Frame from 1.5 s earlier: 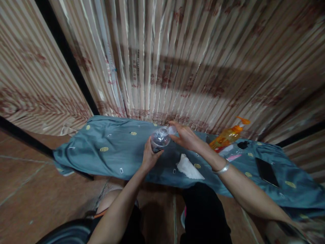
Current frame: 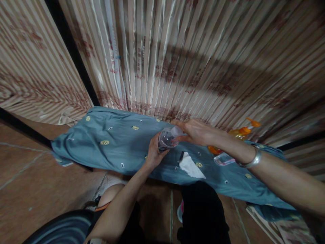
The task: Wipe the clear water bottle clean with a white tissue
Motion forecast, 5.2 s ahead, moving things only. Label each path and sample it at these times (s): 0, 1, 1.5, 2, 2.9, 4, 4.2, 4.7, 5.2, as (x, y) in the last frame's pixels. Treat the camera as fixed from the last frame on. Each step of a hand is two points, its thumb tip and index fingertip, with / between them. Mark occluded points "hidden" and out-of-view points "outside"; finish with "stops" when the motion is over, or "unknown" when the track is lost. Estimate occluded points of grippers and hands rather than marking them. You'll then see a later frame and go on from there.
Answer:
clear water bottle: (167, 140) (175, 140) (175, 142) (172, 141) (175, 140) (172, 143) (167, 142) (154, 134) (154, 132)
white bottle cap: (176, 131) (181, 128) (181, 129) (176, 127) (184, 123) (177, 127) (170, 126) (156, 119) (156, 119)
white tissue: (190, 167) (192, 153) (180, 158) (182, 152) hidden (184, 127) (191, 136) (202, 152) (169, 142)
left hand: (168, 150)/(161, 134) (178, 152)/(170, 137) (178, 152)/(171, 136) (174, 151)/(167, 134) (174, 147)/(165, 131) (173, 155)/(165, 135) (172, 151)/(162, 134) (163, 141)/(148, 126) (162, 139)/(147, 126)
right hand: (175, 137)/(175, 130) (190, 145)/(186, 142) (183, 145)/(175, 145) (177, 138)/(173, 140) unknown

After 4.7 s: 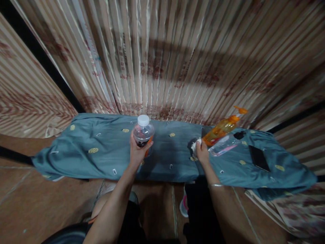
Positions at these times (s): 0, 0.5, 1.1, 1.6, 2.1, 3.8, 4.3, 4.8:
clear water bottle: (144, 136) (143, 133) (143, 134) (142, 134) (145, 131) (154, 138) stops
white bottle cap: (143, 120) (144, 120) (143, 120) (141, 120) (145, 118) (159, 123) (158, 123) (160, 125)
white tissue: (195, 146) (161, 142) (180, 141) (207, 164) (166, 169) (157, 158) (158, 154) (160, 151)
left hand: (152, 142)/(136, 128) (152, 139)/(136, 128) (152, 140)/(135, 127) (152, 140)/(135, 127) (155, 139)/(137, 125) (152, 153)/(145, 137) stops
right hand: (195, 142)/(194, 142) (165, 146)/(162, 139) (180, 144)/(175, 139) (204, 171)/(196, 163) (156, 168)/(150, 160) (160, 147)/(160, 139) (159, 151)/(162, 141) (157, 152)/(160, 142)

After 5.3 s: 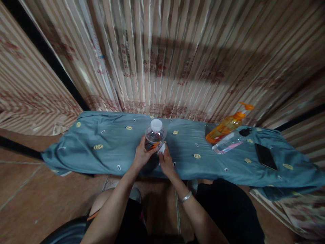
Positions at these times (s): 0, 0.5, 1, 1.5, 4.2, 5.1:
clear water bottle: (155, 138) (152, 135) (143, 131) (141, 130) (164, 129) (167, 128)
white bottle cap: (156, 125) (153, 122) (142, 117) (140, 115) (177, 116) (183, 117)
white tissue: (162, 149) (160, 147) (169, 134) (191, 158) (174, 156) (174, 156)
smartphone in a gold case: (266, 156) (266, 156) (266, 156) (266, 156) (264, 200) (204, 164)
left hand: (158, 148)/(151, 135) (155, 146)/(147, 135) (147, 141)/(138, 129) (147, 139)/(137, 128) (175, 153)/(160, 133) (161, 139)/(157, 128)
right hand: (160, 149)/(164, 140) (159, 147)/(161, 138) (170, 135)/(168, 130) (188, 166)/(181, 159) (278, 216)/(256, 198) (216, 177)/(209, 167)

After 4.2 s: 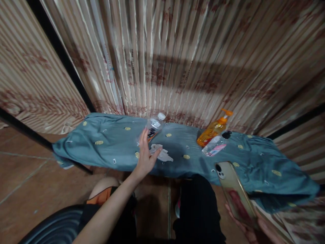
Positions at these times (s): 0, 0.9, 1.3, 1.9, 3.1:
clear water bottle: (153, 128) (161, 130) (140, 131) stops
white bottle cap: (161, 117) (174, 121) (139, 117) stops
smartphone in a gold case: (235, 193) (186, 157) (179, 156) (172, 140) (166, 133)
left hand: (160, 148)/(148, 131) (154, 140)/(151, 130) (144, 143)/(136, 135) (158, 145)/(159, 140) unknown
right hand: (244, 206)/(231, 193) (196, 172)/(192, 165) (189, 172)/(186, 164) (178, 156)/(179, 150) (165, 148)/(165, 143)

